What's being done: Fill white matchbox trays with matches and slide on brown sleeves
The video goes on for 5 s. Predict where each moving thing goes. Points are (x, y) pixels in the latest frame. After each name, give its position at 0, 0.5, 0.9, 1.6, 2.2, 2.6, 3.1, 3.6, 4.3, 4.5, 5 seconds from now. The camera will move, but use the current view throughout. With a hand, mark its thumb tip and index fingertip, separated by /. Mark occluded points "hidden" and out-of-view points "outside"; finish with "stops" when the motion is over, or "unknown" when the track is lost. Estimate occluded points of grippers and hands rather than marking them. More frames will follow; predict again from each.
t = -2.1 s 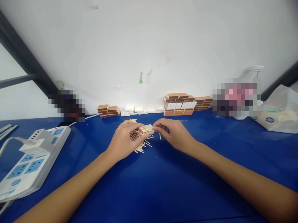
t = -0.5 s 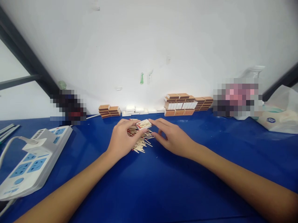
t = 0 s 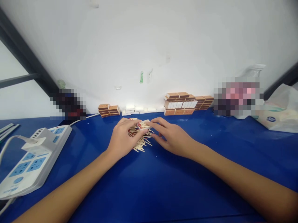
white matchbox tray: (144, 125) (145, 125) (149, 130) (150, 134) (150, 133) (151, 134) (147, 127) (144, 125) (149, 132) (149, 132) (140, 123)
single wooden match: (161, 135) (161, 135) (161, 135) (161, 135) (161, 135) (161, 135) (161, 135) (161, 133) (151, 131) (151, 130) hidden
left hand: (147, 130)/(144, 122) (147, 131)/(145, 122) (151, 136)/(149, 125) (153, 141)/(152, 130) (153, 140)/(151, 130) (154, 140)/(152, 130) (149, 133)/(146, 123) (146, 130)/(142, 121) (151, 137)/(150, 127) (152, 137)/(150, 128) (141, 126)/(138, 120)
right hand: (154, 134)/(145, 122) (154, 132)/(148, 128) (154, 130)/(152, 130) (153, 136)/(154, 136) (154, 133)/(150, 135) (153, 132)/(154, 133) (158, 124)/(156, 126) (162, 133)/(165, 135) (155, 132)/(155, 133) (154, 132)/(154, 133) (148, 143)/(150, 141)

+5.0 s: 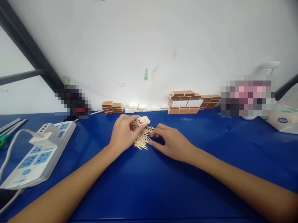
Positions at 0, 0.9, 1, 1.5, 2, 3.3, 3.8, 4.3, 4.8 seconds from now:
white matchbox tray: (143, 121) (153, 132) (153, 132) (154, 133) (154, 135) (146, 121) (149, 125) (151, 126) (145, 119)
single wooden match: hidden (150, 151) (150, 151) (150, 151) (150, 151) (147, 153) (151, 124) hidden hidden
small bunch of matches: (148, 142) (154, 130) (155, 130) (155, 132) (154, 134) hidden hidden hidden hidden
left hand: (144, 125)/(141, 118) (155, 137)/(154, 127) (156, 139)/(155, 128) (156, 139)/(156, 129) (156, 140)/(156, 130) (146, 125)/(143, 118) (150, 130)/(148, 121) (155, 133)/(153, 122) (146, 123)/(143, 115)
right hand: (151, 142)/(153, 139) (159, 130)/(159, 132) (158, 132)/(158, 132) (156, 132)/(158, 133) (156, 134)/(157, 135) (151, 153)/(154, 154) (158, 132)/(149, 127) (156, 125)/(155, 125) (155, 136)/(154, 133)

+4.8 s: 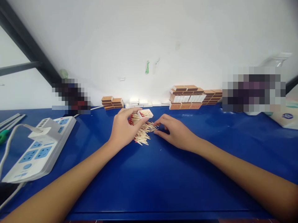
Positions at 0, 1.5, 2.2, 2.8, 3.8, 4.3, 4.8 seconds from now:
white matchbox tray: (145, 114) (154, 124) (156, 124) (154, 124) (147, 113) (147, 115) (153, 123)
small bunch of matches: (153, 128) (156, 123) (155, 123) (155, 122) hidden hidden hidden
small bunch of matches: hidden hidden hidden hidden (152, 130) (157, 127) (156, 119)
left hand: (146, 118)/(143, 110) (157, 129)/(154, 119) (157, 130)/(155, 120) (157, 129)/(154, 119) (148, 119)/(144, 109) (148, 120)/(144, 111) (154, 128)/(152, 117)
right hand: (155, 131)/(154, 128) (162, 122)/(165, 125) (160, 124)/(158, 125) (159, 123)/(158, 125) (153, 130)/(155, 130) (159, 125)/(162, 128) (161, 118)/(162, 121)

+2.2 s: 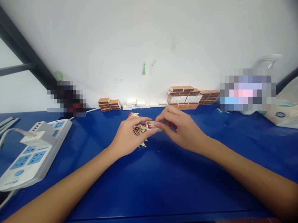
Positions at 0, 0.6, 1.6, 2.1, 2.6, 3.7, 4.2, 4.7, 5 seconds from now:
white matchbox tray: (153, 125) (152, 124) (144, 114) (144, 116) (151, 124) (150, 120) (139, 111) (142, 114) (143, 116)
small bunch of matches: hidden hidden (150, 130) (155, 128) (154, 120) (151, 120) hidden hidden hidden
left hand: (155, 131)/(153, 120) (155, 130)/(152, 120) (146, 120)/(141, 110) (145, 121)/(141, 112) (152, 128)/(150, 118) (152, 127)/(149, 117) (142, 116)/(137, 108) (143, 118)/(139, 109) (144, 120)/(140, 111)
right hand: (157, 124)/(156, 126) (156, 124)/(156, 126) (151, 131)/(153, 131) (157, 126)/(160, 129) (159, 118)/(160, 121) (158, 124)/(146, 121) (153, 126)/(151, 124) (150, 129)/(151, 130) (153, 130)/(154, 132)

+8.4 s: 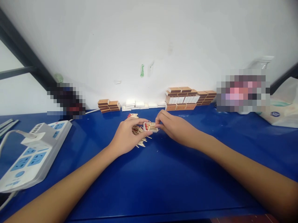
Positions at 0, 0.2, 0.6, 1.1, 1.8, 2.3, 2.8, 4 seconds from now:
right hand: (157, 125)/(158, 126) (156, 126)/(158, 127) (156, 126)/(157, 126) (156, 124)/(157, 125) (151, 134)/(151, 130) (154, 128)/(152, 129) (154, 119)/(154, 121) (155, 128)/(147, 125)

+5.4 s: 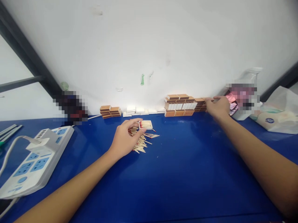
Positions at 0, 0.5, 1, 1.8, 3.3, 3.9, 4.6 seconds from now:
brown matchbox sleeve: (209, 99) (198, 98) (183, 97) (155, 119) (115, 104) (101, 106) (105, 107)
left hand: (145, 129)/(142, 120) (145, 129)/(143, 121) (145, 128)/(142, 118) (144, 127)/(141, 118) (116, 108)/(112, 101) (110, 108)/(107, 101) (125, 123)/(125, 122)

